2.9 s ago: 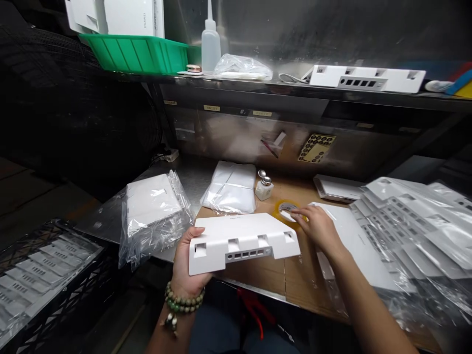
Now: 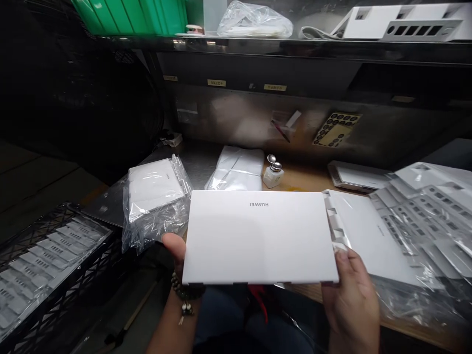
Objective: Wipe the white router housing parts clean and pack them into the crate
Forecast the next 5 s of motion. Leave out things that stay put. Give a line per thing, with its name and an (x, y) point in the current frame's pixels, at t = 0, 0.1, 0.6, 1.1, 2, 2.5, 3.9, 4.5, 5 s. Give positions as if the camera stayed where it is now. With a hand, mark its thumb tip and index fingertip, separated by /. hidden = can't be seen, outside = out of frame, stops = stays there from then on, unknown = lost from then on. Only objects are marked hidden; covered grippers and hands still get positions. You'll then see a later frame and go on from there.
white router housing shell: (260, 237) (259, 239) (253, 238) (258, 243) (291, 242) (259, 227) (258, 226) (254, 217) (233, 228)
small white wiping pad: (339, 249) (335, 248) (329, 250) (346, 249) (367, 259) (335, 243) (242, 271) (347, 256) (315, 258)
left hand: (166, 233)/(216, 220) (168, 231)/(214, 219) (172, 226)/(213, 208) (222, 231)/(224, 222) (214, 227)/(239, 210) (231, 217)/(249, 208) (243, 222)/(239, 192) (216, 218)/(233, 198) (195, 234)/(206, 210)
right hand: (338, 250)/(334, 244) (331, 250)/(325, 241) (330, 251)/(319, 245) (349, 251)/(345, 246) (376, 253)/(359, 250) (331, 242)/(335, 232) (247, 271)/(240, 267) (345, 259)/(350, 255) (317, 265)/(315, 258)

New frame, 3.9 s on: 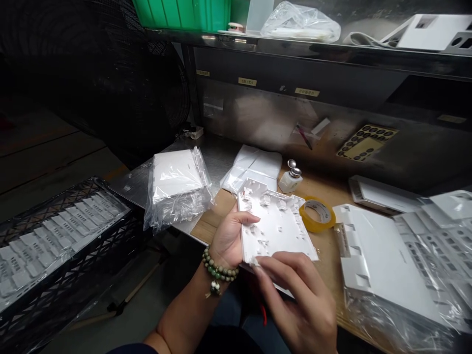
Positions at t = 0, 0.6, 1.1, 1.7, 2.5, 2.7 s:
white router housing shell: (274, 228) (271, 218) (246, 226) (240, 227) (237, 241) (242, 257)
small white wiping pad: (258, 267) (368, 274) (331, 270) (348, 269) (348, 251) (356, 232)
left hand: (261, 221)/(258, 191) (235, 212)/(251, 197) (211, 225)/(221, 204) (205, 226)/(214, 202) (201, 237)/(208, 203) (202, 248)/(208, 210)
right hand: (263, 268)/(258, 263) (366, 277)/(371, 274) (332, 277)/(332, 270) (347, 276)/(347, 269) (346, 253)/(344, 247) (359, 239)/(361, 229)

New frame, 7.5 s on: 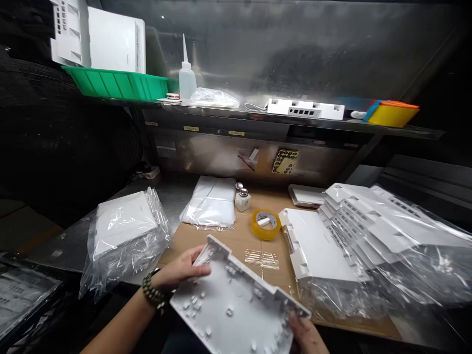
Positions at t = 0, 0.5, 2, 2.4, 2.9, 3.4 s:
white router housing shell: (236, 303) (305, 278) (253, 252) (247, 251) (253, 249) (244, 245)
clear plastic bag: (211, 202) (213, 201) (208, 204) (208, 208) (212, 217) (209, 216)
left hand: (215, 266)/(221, 255) (207, 220)/(212, 217) (226, 222)/(225, 221) (225, 225)/(223, 224) (222, 206)/(222, 205) (224, 203)/(238, 194)
right hand: (291, 308)/(272, 294) (356, 299)/(333, 287) (274, 270)/(278, 257) (264, 271)/(270, 252) (269, 266)/(276, 252) (257, 259)/(264, 245)

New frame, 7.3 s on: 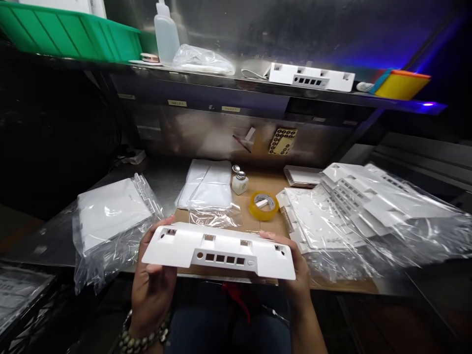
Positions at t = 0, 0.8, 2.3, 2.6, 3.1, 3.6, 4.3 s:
white router housing shell: (220, 251) (250, 257) hidden (189, 251) (190, 249) (183, 250) hidden
small white wiping pad: (263, 203) (263, 203) (260, 180) (245, 175) (244, 176) (245, 169) (248, 199)
left hand: (149, 260)/(167, 222) (181, 282)/(184, 230) unknown
right hand: (268, 257)/(269, 240) (285, 260)/(288, 240) (259, 180)/(260, 179) (238, 178)/(244, 174) (238, 179)/(244, 175) (243, 170)/(247, 169) (253, 202)/(257, 194)

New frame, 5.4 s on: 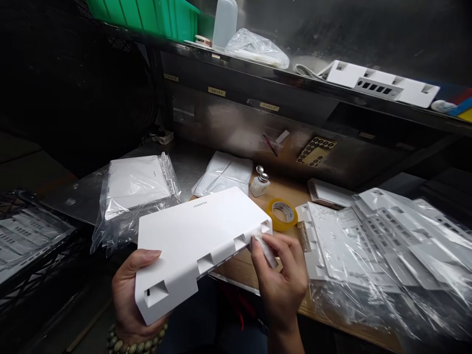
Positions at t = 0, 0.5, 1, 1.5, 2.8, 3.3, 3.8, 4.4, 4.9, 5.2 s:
white router housing shell: hidden hidden (206, 248) (217, 248) (214, 246) (220, 247) (226, 247) (226, 245) (242, 244) (249, 245)
small white wiping pad: (264, 249) (260, 251) (265, 256) (329, 273) (243, 268) (348, 265) (326, 266) (304, 268) (308, 265) (320, 263)
right hand: (257, 243)/(260, 237) (255, 245)/(257, 239) (263, 256)/(265, 253) (334, 266)/(336, 265) (237, 262)/(237, 258) (328, 256)/(342, 252) (302, 253)/(290, 244) (286, 265)/(283, 257) (308, 250)/(293, 243) (309, 254)/(299, 254)

